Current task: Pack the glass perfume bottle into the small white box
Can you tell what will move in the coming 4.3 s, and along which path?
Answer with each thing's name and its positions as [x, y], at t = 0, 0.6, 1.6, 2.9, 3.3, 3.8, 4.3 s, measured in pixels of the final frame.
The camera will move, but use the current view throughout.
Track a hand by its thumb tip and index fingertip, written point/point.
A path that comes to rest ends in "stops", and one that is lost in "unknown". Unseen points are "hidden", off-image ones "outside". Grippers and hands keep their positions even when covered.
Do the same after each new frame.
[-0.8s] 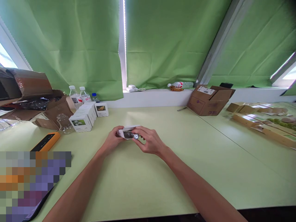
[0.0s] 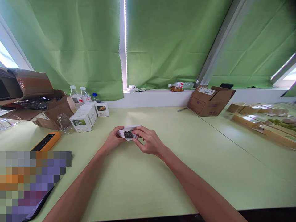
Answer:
left hand: [128, 140]/[126, 129] [128, 140]/[126, 129] [128, 141]/[128, 130] [128, 138]/[128, 130] [129, 138]/[131, 130] [127, 137]/[131, 130] [121, 126]/[129, 124]
right hand: [135, 140]/[132, 134] [135, 139]/[132, 135] [136, 137]/[131, 136] [138, 134]/[134, 131] [137, 135]/[134, 128] [136, 135]/[134, 122] [135, 136]/[134, 123]

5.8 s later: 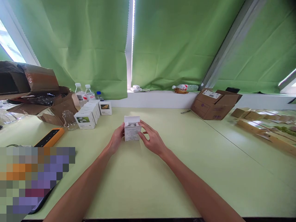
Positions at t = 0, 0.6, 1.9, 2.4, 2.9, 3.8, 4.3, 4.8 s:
left hand: [125, 124]/[133, 124] [127, 124]/[130, 129] [125, 124]/[132, 125] [123, 123]/[134, 124] [123, 123]/[134, 124] [126, 125]/[133, 125] [129, 129]/[131, 124] [130, 130]/[132, 124]

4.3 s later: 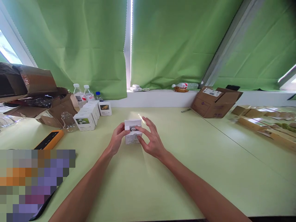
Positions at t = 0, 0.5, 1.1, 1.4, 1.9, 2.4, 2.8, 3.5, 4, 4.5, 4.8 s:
left hand: [129, 130]/[132, 125] [131, 131]/[132, 125] [126, 130]/[123, 121] [125, 130]/[127, 126] [126, 130]/[128, 127] [126, 133]/[129, 132] [126, 134]/[129, 133] [128, 131]/[129, 134] [130, 132]/[130, 132] stops
right hand: [140, 136]/[136, 127] [141, 136]/[136, 128] [143, 133]/[140, 127] [143, 133]/[140, 129] [143, 133]/[140, 131] [144, 136]/[142, 135] [144, 137]/[143, 137] [144, 136]/[143, 136] [144, 134]/[142, 129] [144, 133]/[141, 128] [144, 133]/[142, 126]

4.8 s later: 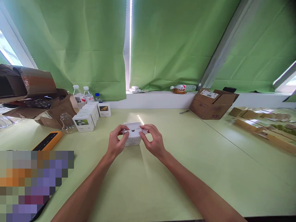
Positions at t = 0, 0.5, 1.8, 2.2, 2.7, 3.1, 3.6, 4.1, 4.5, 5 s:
left hand: [129, 132]/[128, 132] [129, 133]/[128, 126] [128, 132]/[132, 127] [128, 133]/[132, 128] [128, 133]/[132, 127] [128, 134]/[133, 127] [132, 133]/[133, 127] [136, 135]/[133, 126] [132, 130]/[128, 123] [127, 127]/[133, 129]
right hand: [143, 134]/[141, 127] [140, 132]/[137, 134] [140, 133]/[135, 138] [141, 133]/[136, 137] [141, 133]/[135, 136] [141, 133]/[134, 135] [140, 132]/[135, 136] [140, 132]/[134, 135] [137, 135]/[135, 132] [138, 135]/[135, 133]

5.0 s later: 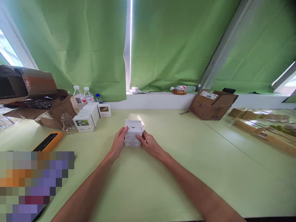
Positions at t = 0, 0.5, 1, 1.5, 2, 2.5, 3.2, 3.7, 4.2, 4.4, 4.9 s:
left hand: [127, 127]/[133, 130] [130, 129]/[133, 131] [129, 129]/[133, 131] [128, 128]/[134, 130] [129, 129]/[135, 131] [130, 129]/[136, 131] [127, 129]/[135, 130] [119, 124]/[129, 125] [118, 124]/[128, 128] [119, 124]/[130, 129] [126, 127]/[131, 131]
right hand: [138, 135]/[135, 133] [138, 135]/[134, 132] [139, 137]/[135, 137] [144, 130]/[135, 133] [145, 127]/[136, 132] [143, 129]/[137, 133] [147, 126]/[138, 130] [153, 124]/[143, 121] [151, 125]/[140, 128] [149, 126]/[140, 130] [149, 126]/[138, 131]

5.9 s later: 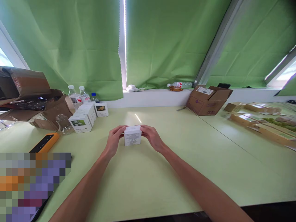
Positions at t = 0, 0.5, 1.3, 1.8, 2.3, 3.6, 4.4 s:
left hand: [125, 128]/[130, 127] [126, 127]/[130, 128] [125, 127]/[128, 127] [132, 133]/[132, 126] [129, 130]/[130, 127] [129, 131]/[131, 127] [126, 132]/[131, 127]

